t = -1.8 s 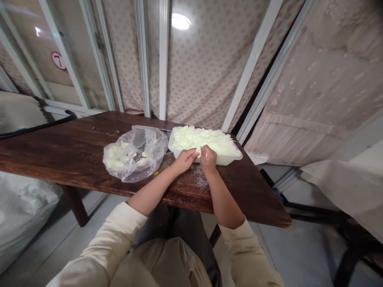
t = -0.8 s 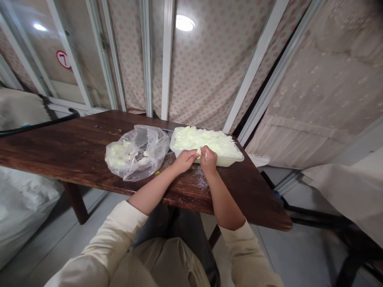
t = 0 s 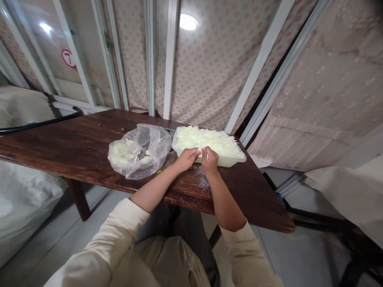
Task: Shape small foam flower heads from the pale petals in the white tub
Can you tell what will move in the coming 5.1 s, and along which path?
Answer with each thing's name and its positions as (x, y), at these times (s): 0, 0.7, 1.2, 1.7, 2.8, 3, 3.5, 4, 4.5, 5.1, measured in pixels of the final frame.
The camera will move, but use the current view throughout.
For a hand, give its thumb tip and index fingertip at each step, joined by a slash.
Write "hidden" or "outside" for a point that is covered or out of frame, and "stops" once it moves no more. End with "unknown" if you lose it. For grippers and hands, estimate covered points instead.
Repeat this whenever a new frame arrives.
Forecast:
pale yellow foam flower head: (200, 151) hidden hidden (201, 177) stops
small stack of pale foam petals: hidden hidden hidden hidden hidden hidden (195, 146) (195, 145) (197, 148) (201, 152)
left hand: (201, 152)/(195, 160) (186, 141)/(185, 148) (184, 139)/(184, 146) (191, 144)/(192, 147) (183, 144)/(188, 139) (194, 149)/(198, 143) (194, 148)/(192, 145) (194, 148)/(192, 143) (182, 144)/(187, 137) (197, 155)/(203, 149)
right hand: (203, 149)/(203, 157) (197, 150)/(195, 152) (186, 158)/(186, 158) (195, 148)/(197, 141) (200, 147)/(198, 145) (197, 148)/(195, 147) (197, 148)/(195, 146) (198, 147)/(196, 144) (203, 145)/(202, 144) (202, 155)/(200, 154)

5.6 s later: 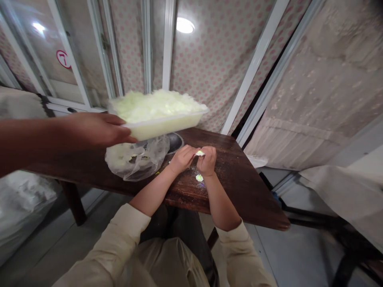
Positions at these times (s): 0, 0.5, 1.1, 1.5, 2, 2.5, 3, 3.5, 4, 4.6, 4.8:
small stack of pale foam petals: (200, 153) (202, 145) (194, 149) (196, 148) (195, 148) (196, 147) (195, 146) (195, 146) (222, 148) (221, 146) (219, 145)
empty white plastic tub: hidden hidden hidden hidden hidden hidden hidden hidden (155, 133) (170, 134) (171, 135)
left hand: (196, 155)/(200, 152) (191, 146)/(189, 149) (191, 149)/(194, 150) (192, 149)/(195, 148) (190, 148)/(194, 146) (192, 149)/(196, 147) (192, 148)/(195, 147) (193, 148)/(190, 150) (199, 161)/(201, 159) (187, 146)/(188, 144) (176, 139)/(177, 138)
right hand: (201, 155)/(198, 152) (204, 146)/(201, 146) (195, 149)/(193, 149) (197, 149)/(194, 148) (196, 148)/(194, 148) (197, 148)/(195, 147) (197, 149)/(196, 147) (199, 148)/(197, 147) (223, 150)/(222, 146) (222, 148)/(221, 146) (220, 148)/(219, 145)

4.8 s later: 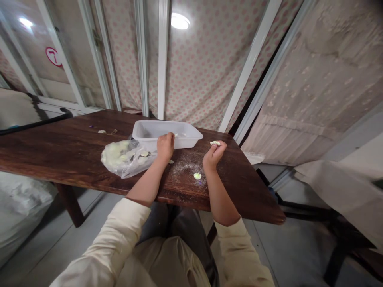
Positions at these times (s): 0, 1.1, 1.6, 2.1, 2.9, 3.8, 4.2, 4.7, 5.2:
small stack of pale foam petals: (215, 143) (202, 143) (210, 143) (212, 143) (193, 146) (197, 124) (201, 120) (194, 126) (193, 125)
empty white plastic tub: (168, 134) (188, 141) (201, 148) stops
left hand: (173, 137)/(174, 137) (189, 148)/(190, 147) (197, 154)/(199, 154) (192, 148)/(192, 146) (191, 147)/(192, 145) (195, 127)/(196, 120) (203, 119)/(201, 121) (199, 119)/(199, 124) (202, 123)/(195, 128)
right hand: (217, 145)/(216, 143) (204, 145)/(202, 142) (211, 144)/(211, 142) (213, 144)/(213, 142) (194, 147)/(197, 151) (200, 120)/(201, 125) (205, 115)/(205, 122) (204, 116)/(205, 126) (202, 121)/(202, 127)

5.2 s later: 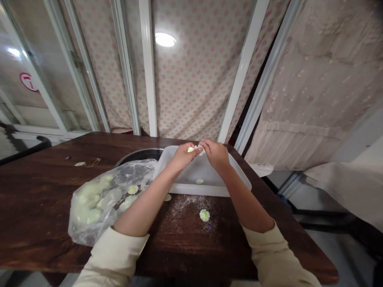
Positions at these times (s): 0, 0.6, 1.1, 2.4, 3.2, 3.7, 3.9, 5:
small stack of pale foam petals: (193, 149) (191, 146) (188, 148) (189, 146) (201, 151) (197, 149) (196, 150) (201, 150)
left hand: (204, 148)/(196, 154) (201, 145)/(194, 152) (199, 143)/(193, 152) (195, 144)/(190, 138) (203, 149)/(203, 145) (198, 149)/(196, 144) (198, 148)/(195, 142) (203, 150)/(201, 153)
right hand: (202, 142)/(204, 148) (198, 145)/(201, 153) (207, 144)/(208, 152) (201, 143)/(202, 134) (204, 143)/(200, 133) (202, 142)/(202, 136) (199, 145)/(200, 137) (202, 145)/(201, 141)

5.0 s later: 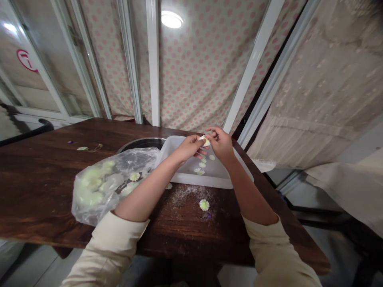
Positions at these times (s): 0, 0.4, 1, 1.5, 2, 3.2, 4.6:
small stack of pale foam petals: (205, 140) (203, 148) (205, 140) (204, 140) (205, 142) (203, 144) (201, 142)
left hand: (208, 141)/(205, 144) (206, 144)/(202, 145) (206, 137)/(202, 142) (206, 137)/(201, 142) (203, 135)/(201, 146) (204, 136)/(204, 144) (200, 138)/(200, 144)
right hand: (206, 135)/(205, 132) (209, 133)/(206, 134) (206, 134)/(208, 143) (209, 131)/(206, 140) (206, 134)/(209, 144) (209, 133)/(207, 140) (206, 135)/(207, 144)

